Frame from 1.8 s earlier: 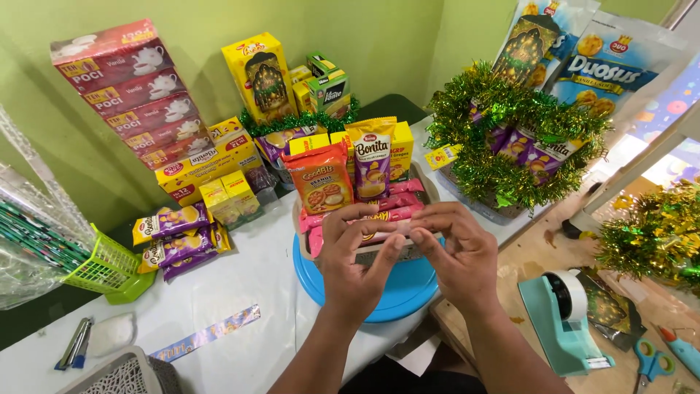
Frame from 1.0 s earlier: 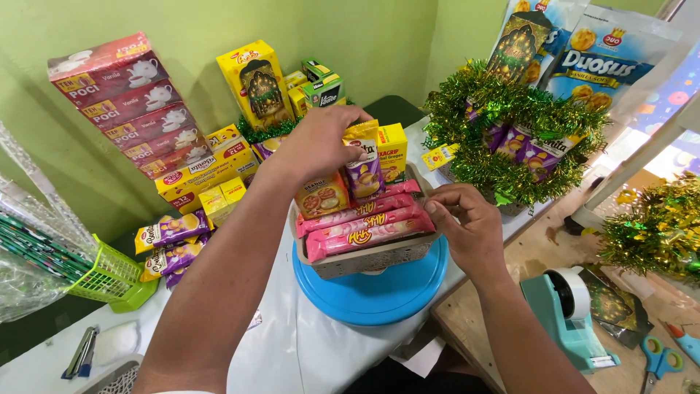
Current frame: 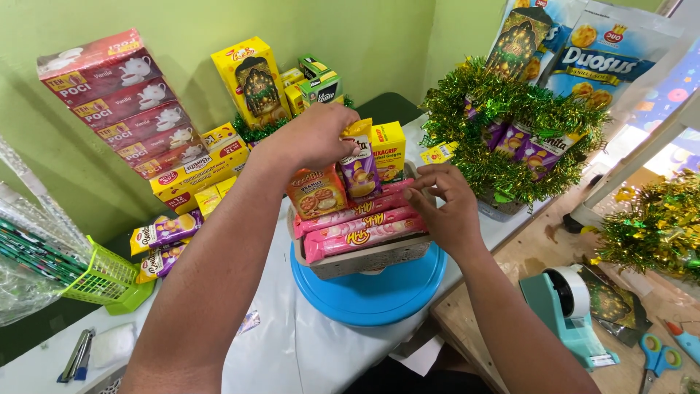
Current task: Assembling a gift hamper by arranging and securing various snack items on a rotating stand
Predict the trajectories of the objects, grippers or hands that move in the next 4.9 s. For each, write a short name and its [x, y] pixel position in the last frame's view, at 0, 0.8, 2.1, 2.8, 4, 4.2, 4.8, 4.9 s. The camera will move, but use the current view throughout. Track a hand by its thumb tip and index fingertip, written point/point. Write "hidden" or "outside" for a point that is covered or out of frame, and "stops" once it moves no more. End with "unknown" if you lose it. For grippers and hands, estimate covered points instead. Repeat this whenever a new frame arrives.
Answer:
strip of clear tape: [411, 175] [379, 159] [377, 156] [375, 155] [379, 159] stops
right hand: [407, 189]/[413, 188] [382, 169]/[388, 167] [385, 160]/[400, 164] [385, 161]/[403, 169] [385, 163]/[403, 171] stops

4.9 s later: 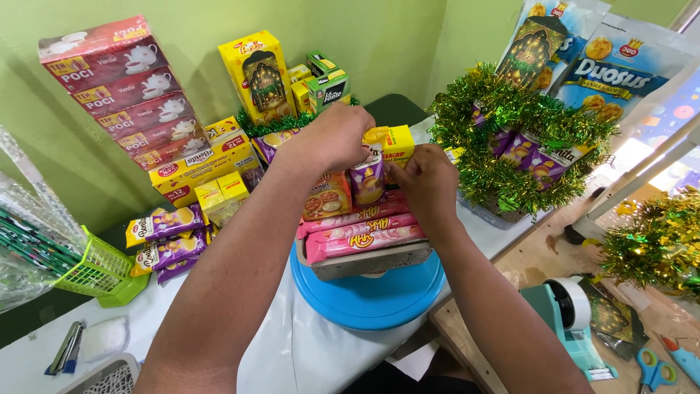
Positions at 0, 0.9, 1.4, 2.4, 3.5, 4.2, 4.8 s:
blue round turntable: [369, 277] [369, 277] [369, 277] [369, 272] [364, 267] [366, 263] [366, 257]
left hand: [372, 156]/[366, 139] [369, 154]/[373, 125] [315, 133]/[303, 82] [292, 282]/[286, 266] stops
right hand: [391, 168]/[410, 181] [411, 179]/[423, 187] [449, 224]/[455, 223] [425, 296]/[427, 280] [447, 320]/[444, 311] [430, 295]/[429, 281] [410, 336]/[402, 320]

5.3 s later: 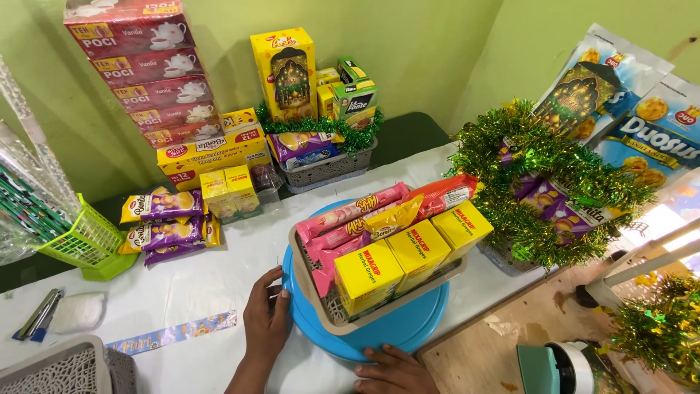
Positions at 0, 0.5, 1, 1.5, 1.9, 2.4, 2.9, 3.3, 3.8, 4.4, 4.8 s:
blue round turntable: [365, 289] [366, 288] [366, 287] [364, 288] [365, 289] [363, 294] [364, 297] [365, 300] stops
right hand: outside/[355, 385] [404, 367]/[397, 367] outside/[349, 390] [379, 379]/[369, 370] [433, 340]/[425, 333] [430, 335]/[439, 312] [396, 361]/[392, 345] [431, 328]/[430, 308] [407, 354]/[401, 344] [438, 326]/[430, 316] [438, 321]/[442, 295]

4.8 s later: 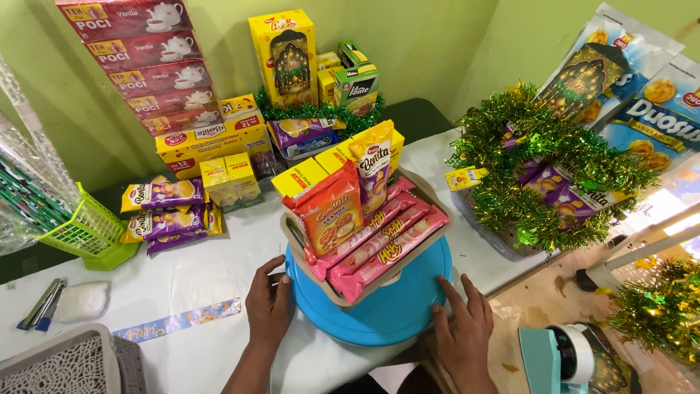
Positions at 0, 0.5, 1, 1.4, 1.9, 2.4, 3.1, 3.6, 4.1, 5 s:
blue round turntable: [370, 289] [364, 292] [365, 288] [365, 287] [369, 286] [380, 279] [379, 276] [379, 277] [374, 281] [372, 292]
left hand: [284, 277]/[282, 259] [283, 278]/[283, 260] [282, 278]/[282, 259] [282, 278]/[282, 260] [282, 277]/[282, 259] [284, 278]/[281, 259] [284, 278]/[281, 260] [284, 277]/[281, 259] [284, 277]/[281, 259] [265, 271]/[262, 258]
right hand: [439, 306]/[443, 280] [429, 315]/[428, 304] [401, 342]/[399, 338] [387, 366]/[386, 354] [372, 392]/[366, 372] [373, 376]/[370, 364] [398, 348]/[393, 350] [422, 321]/[418, 315] [425, 313]/[429, 294] [419, 324]/[417, 314]

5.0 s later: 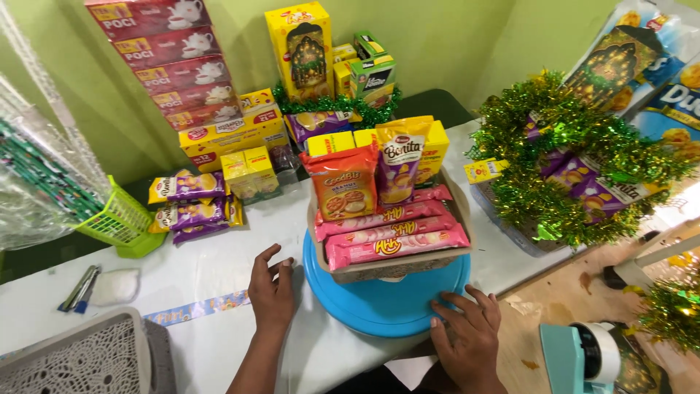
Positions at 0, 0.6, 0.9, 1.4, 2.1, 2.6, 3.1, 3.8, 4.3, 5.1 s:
blue round turntable: [386, 282] [371, 312] stops
gray basket filled with snacks: [388, 224] [380, 240] stops
yellow and purple Bonita snack packet: [187, 186] [180, 188] [182, 187] [139, 169] [411, 341] [414, 320] [422, 292] [416, 299] [421, 292] [426, 241]
left hand: [283, 262]/[280, 249] [199, 194]/[181, 183] [195, 193]/[181, 183] [166, 188]/[140, 180] [402, 362]/[390, 347] [406, 344]/[395, 314] [421, 298]/[421, 269] [437, 266]/[447, 255] [441, 260]/[453, 246] [453, 171]/[465, 160]
right hand: [436, 318]/[433, 307] [407, 341]/[401, 329] [410, 339]/[404, 328] [412, 338]/[405, 329] [404, 365]/[414, 343] [408, 353]/[421, 323] [414, 336]/[422, 308] [414, 341]/[419, 311] [422, 336]/[424, 316] [413, 311]/[392, 309]

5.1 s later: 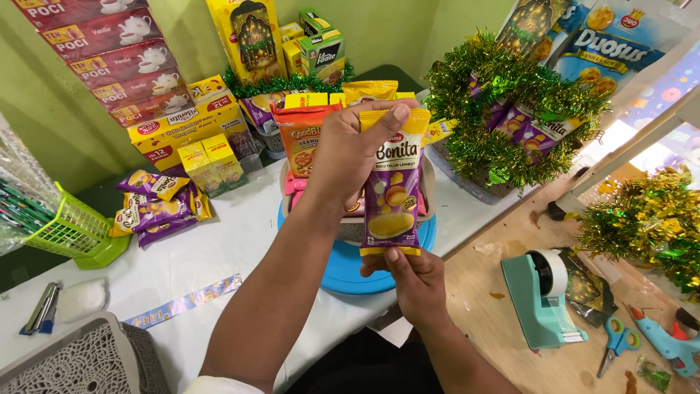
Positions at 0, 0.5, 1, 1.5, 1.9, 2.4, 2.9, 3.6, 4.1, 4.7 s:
yellow and purple Bonita snack packet: [393, 182] [390, 174] [399, 154] [420, 151] [412, 156] [442, 153] [449, 121] [414, 124] [411, 127] [409, 126]
left hand: [407, 110]/[416, 102] [402, 104]/[406, 96] [411, 83]/[420, 73] [424, 114]/[425, 93] [421, 121]/[422, 112] [423, 198]/[418, 172] [394, 331]/[396, 330] [374, 315]/[384, 311] stops
right hand: [390, 251]/[371, 254] [398, 235]/[377, 247] [426, 218]/[414, 216] [415, 186]/[420, 166] [405, 191]/[410, 172] [431, 184]/[438, 170] [433, 150]/[437, 133] [408, 151]/[419, 137] [404, 155]/[414, 142] [403, 150]/[409, 140]

